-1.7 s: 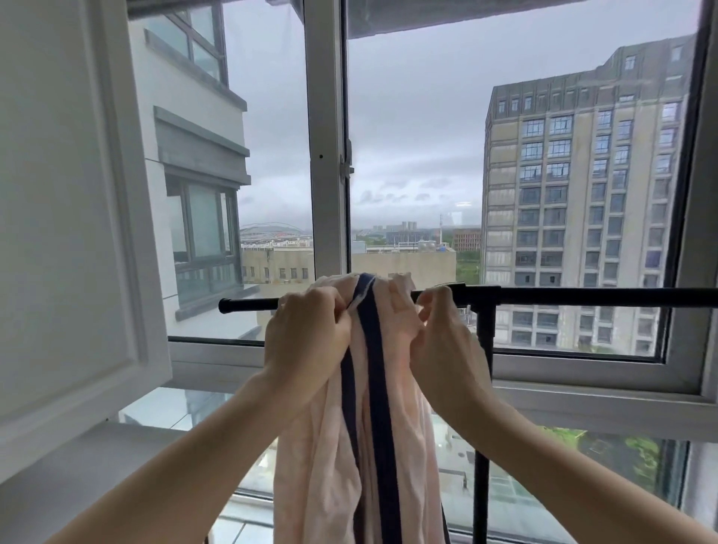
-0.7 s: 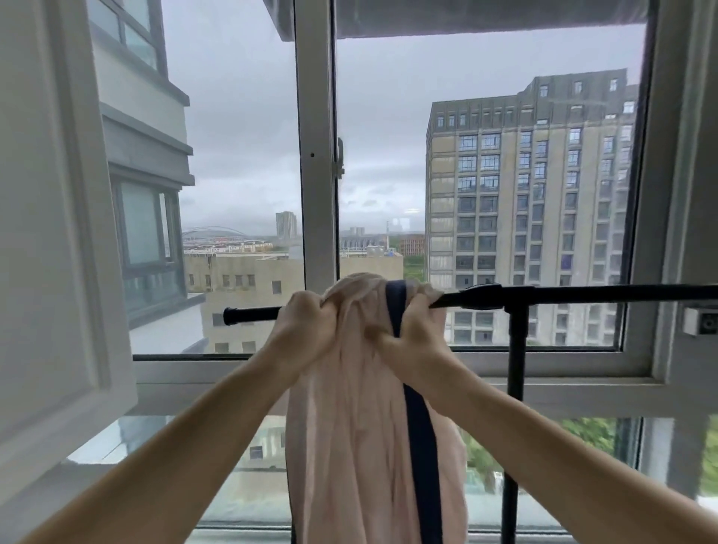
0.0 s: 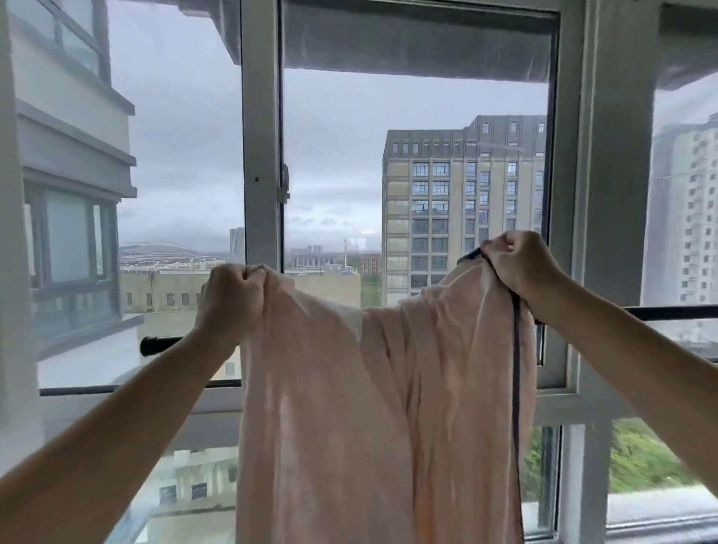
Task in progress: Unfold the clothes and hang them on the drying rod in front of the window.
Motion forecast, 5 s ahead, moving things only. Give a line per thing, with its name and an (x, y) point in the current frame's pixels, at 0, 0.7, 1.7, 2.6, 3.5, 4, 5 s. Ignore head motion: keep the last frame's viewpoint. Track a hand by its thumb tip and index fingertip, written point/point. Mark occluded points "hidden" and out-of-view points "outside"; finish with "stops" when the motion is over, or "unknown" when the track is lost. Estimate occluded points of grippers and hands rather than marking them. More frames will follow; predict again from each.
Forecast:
pink cloth with navy trim: (384, 415) (374, 447) (286, 451) (240, 449) (300, 507) (313, 521) (332, 502)
left hand: (261, 266)/(268, 299) (234, 337)/(239, 366) (256, 352)/(261, 344) (209, 334)/(213, 340) outside outside outside
right hand: (480, 241)/(480, 259) (415, 330)/(419, 313) (255, 366)/(255, 368) (202, 310)/(210, 313) outside outside outside

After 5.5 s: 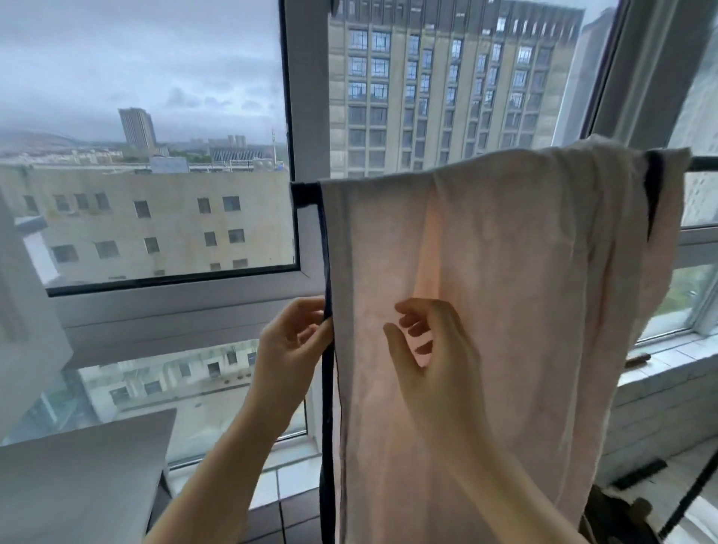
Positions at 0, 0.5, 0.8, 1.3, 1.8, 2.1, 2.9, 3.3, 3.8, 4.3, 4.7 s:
pink cloth with navy trim: (494, 337) (493, 298) (490, 286) (492, 286) (504, 270) (506, 267) (526, 251) (522, 256) (529, 252) stops
left hand: (339, 319)/(341, 309) (319, 215)/(326, 208) (308, 203)/(315, 202) (379, 176)/(370, 179) (438, 162)/(431, 165) (417, 161)/(405, 173) (486, 174)/(464, 170) (468, 157)/(443, 174) (442, 156)/(442, 163) (508, 163)/(498, 164) (478, 154)/(476, 162)
right hand: (388, 329)/(395, 310) (394, 182)/(389, 171) (392, 148)/(384, 143) (413, 168)/(388, 162) (481, 159)/(470, 162) (501, 152)/(489, 154) (525, 149)/(505, 146) (538, 151)/(526, 152) (559, 148)/(554, 146) (564, 141)/(545, 142) (616, 138)/(601, 146)

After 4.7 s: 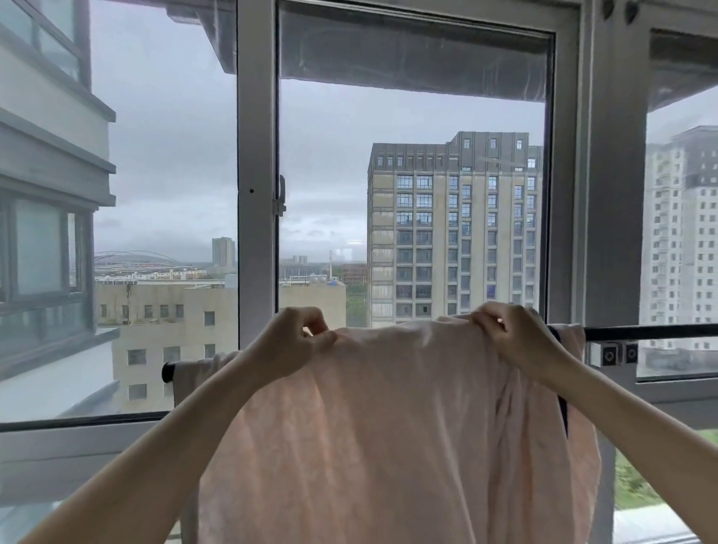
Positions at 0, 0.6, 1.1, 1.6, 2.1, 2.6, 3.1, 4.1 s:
pink cloth with navy trim: (390, 435) (384, 444) (385, 439) (419, 444) (470, 447) (463, 448) (457, 445) (463, 458)
left hand: (335, 334)/(326, 344) (321, 330)/(316, 345) (304, 330)/(292, 346) (332, 335)/(322, 349) (349, 338)/(336, 347) (410, 342)/(408, 338) (393, 335)/(386, 337) (423, 353)/(409, 342)
right hand: (475, 317)/(465, 323) (438, 325)/(425, 314) (477, 349)/(467, 345) (478, 323)/(474, 326) (546, 322)/(533, 315) (510, 343)/(510, 331) (532, 316)/(530, 312) (516, 314)/(513, 316)

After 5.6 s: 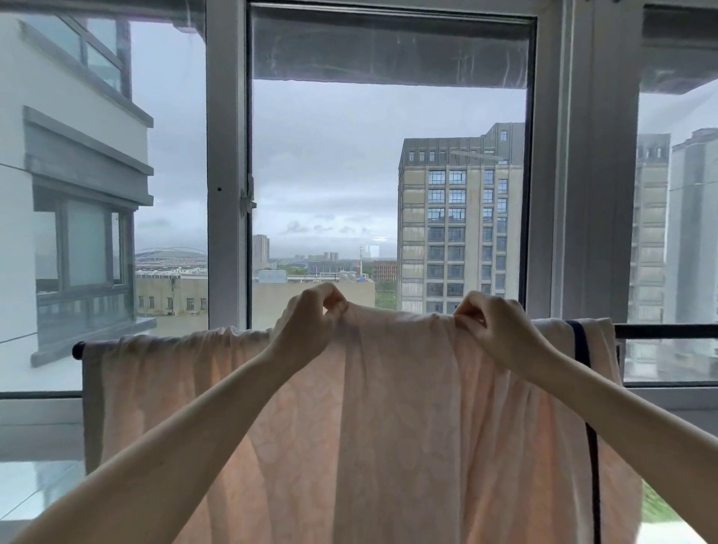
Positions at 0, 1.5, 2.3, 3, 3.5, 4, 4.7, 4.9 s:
pink cloth with navy trim: (361, 428) (424, 424) (428, 429) (432, 416) (472, 426) (506, 440) (537, 432) (546, 434)
left hand: (345, 302)/(345, 309) (409, 297)/(414, 301) (447, 316)/(458, 313) (449, 316)/(442, 320) (451, 312)/(446, 317) (503, 333)/(501, 320) (481, 313)/(488, 316) (480, 314)/(499, 307)
right hand: (456, 320)/(455, 318) (504, 294)/(506, 298) (518, 319)/(517, 317) (534, 301)/(539, 302) (580, 310)/(588, 309) (585, 342)/(581, 323) (647, 317)/(648, 314) (636, 331)/(628, 322)

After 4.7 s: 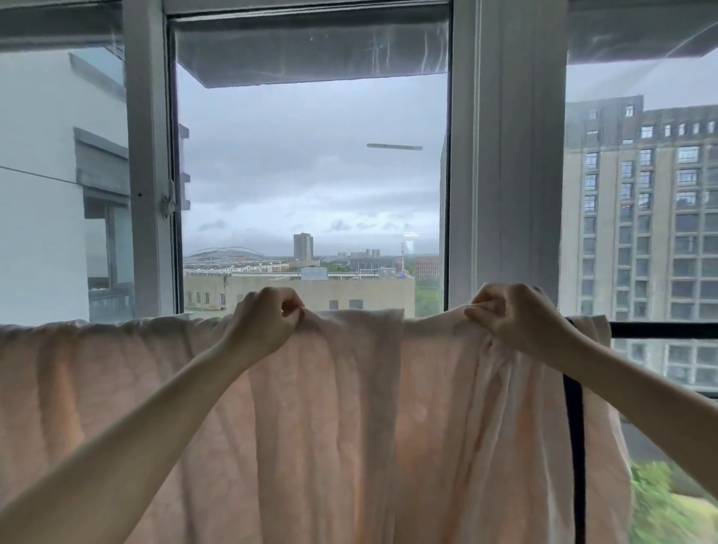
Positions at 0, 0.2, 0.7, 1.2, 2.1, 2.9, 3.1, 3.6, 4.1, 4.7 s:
pink cloth with navy trim: (314, 428) (311, 430) (305, 431) (306, 433) (315, 423) (322, 420) (329, 422) (376, 439) (375, 452) (372, 432)
left hand: (296, 309)/(304, 312) (286, 310)/(303, 303) (321, 306)/(322, 309) (339, 317)/(351, 317) (318, 303)/(322, 299) (352, 305)/(348, 318) (383, 309)/(387, 310) (441, 323)/(427, 323) (440, 321)/(430, 319) (426, 312)/(419, 316)
right hand: (465, 315)/(468, 311) (441, 329)/(435, 320) (418, 296)/(419, 298) (419, 312)/(421, 310) (451, 300)/(457, 301) (460, 300)/(465, 304) (457, 306)/(462, 306) (494, 337)/(486, 312) (499, 380)/(509, 336) (553, 290)/(541, 287)

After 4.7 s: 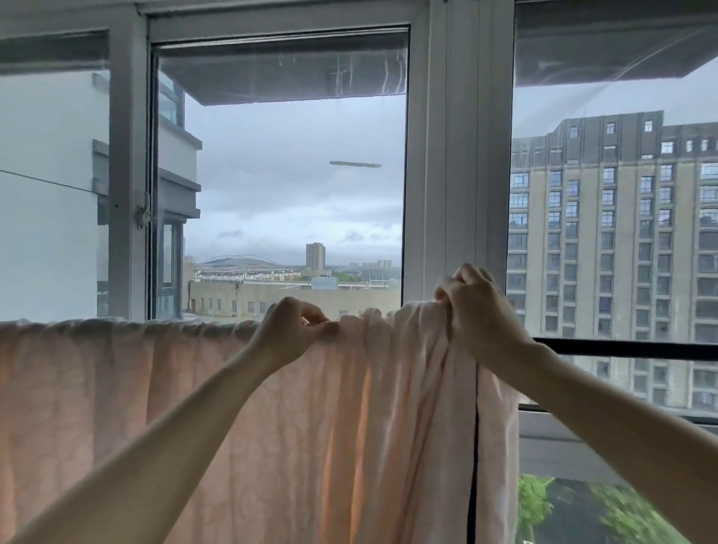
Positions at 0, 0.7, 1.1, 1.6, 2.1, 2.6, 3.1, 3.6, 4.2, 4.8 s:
pink cloth with navy trim: (264, 432) (296, 426) (298, 425) (292, 433) (301, 425) (299, 423) (312, 420) (334, 421) (392, 434) (436, 445)
left hand: (335, 322)/(330, 326) (333, 320)/(332, 326) (334, 317)/(335, 323) (331, 318)/(331, 325) (328, 317)/(327, 326) (379, 337)/(386, 332) (362, 317)/(360, 321) (392, 324)/(408, 308) (459, 332)/(456, 333) (448, 323)/(453, 332)
right hand: (452, 305)/(441, 301) (413, 345)/(415, 336) (458, 280)/(459, 284) (398, 342)/(398, 333) (468, 313)/(468, 319) (429, 337)/(428, 332) (457, 323)/(449, 325) (476, 336)/(478, 316) (500, 332)/(499, 324) (589, 330)/(565, 326)

